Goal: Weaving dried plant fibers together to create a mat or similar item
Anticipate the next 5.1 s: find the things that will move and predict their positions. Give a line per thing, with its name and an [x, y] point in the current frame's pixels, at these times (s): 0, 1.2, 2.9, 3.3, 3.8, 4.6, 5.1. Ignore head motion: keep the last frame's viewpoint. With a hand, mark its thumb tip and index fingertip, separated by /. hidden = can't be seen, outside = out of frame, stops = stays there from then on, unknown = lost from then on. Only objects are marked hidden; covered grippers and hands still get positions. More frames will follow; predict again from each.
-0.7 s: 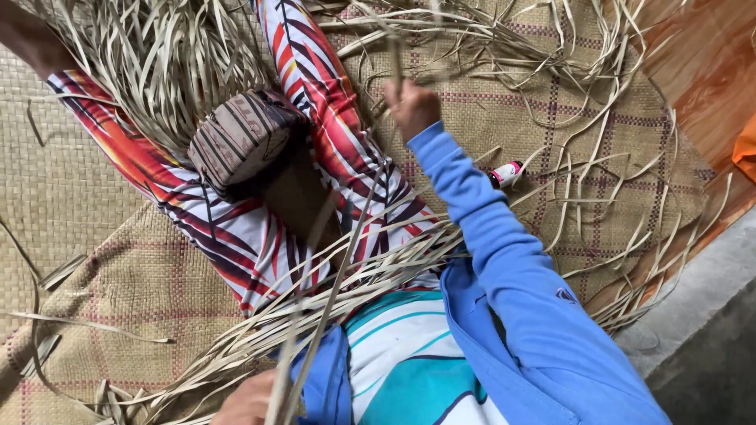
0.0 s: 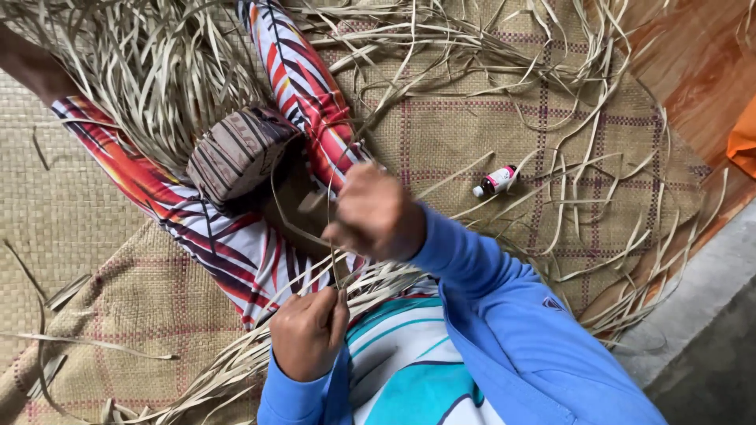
flat wooden scraping stick: [327, 201] [348, 101] [411, 70] [286, 298] [317, 128] [277, 213] [278, 246]
dried plant fiber strip: [332, 254] [339, 231] [268, 253] [318, 205] [325, 258] [88, 389] hidden
left hand: [338, 296]/[331, 317] [313, 351]/[308, 377] [236, 380]/[201, 342] [329, 329]/[337, 325] [312, 402]/[294, 414] [279, 304]/[268, 280] [311, 265]/[309, 274]
right hand: [328, 236]/[348, 229] [344, 115]/[360, 128] [399, 86]/[404, 98] [292, 315]/[308, 305] [311, 149]/[321, 136] [277, 236]/[299, 237] [277, 253]/[303, 249]

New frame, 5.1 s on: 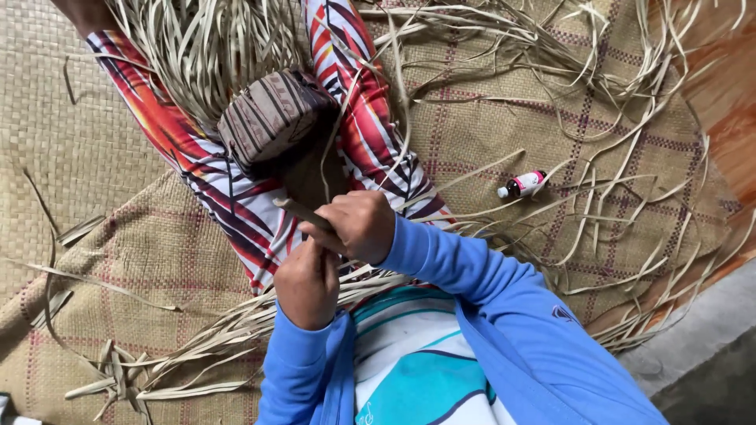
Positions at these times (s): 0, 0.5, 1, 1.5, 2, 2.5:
flat wooden scraping stick: [308, 217] [359, 82] [388, 74] [306, 159] [430, 32] [304, 216]
dried plant fiber strip: [327, 159] [348, 209] [348, 196] [342, 162] [359, 209] [375, 166]
left hand: [335, 241]/[332, 249] [311, 296]/[321, 300] [301, 292]/[303, 295] [326, 286]/[330, 288] [257, 361]/[270, 369] [330, 272]/[328, 274]
right hand: [307, 224]/[331, 223] [356, 93]/[369, 91] [388, 99]/[377, 108] [310, 184]/[329, 189] [421, 44]/[429, 68] [302, 239]/[318, 241]

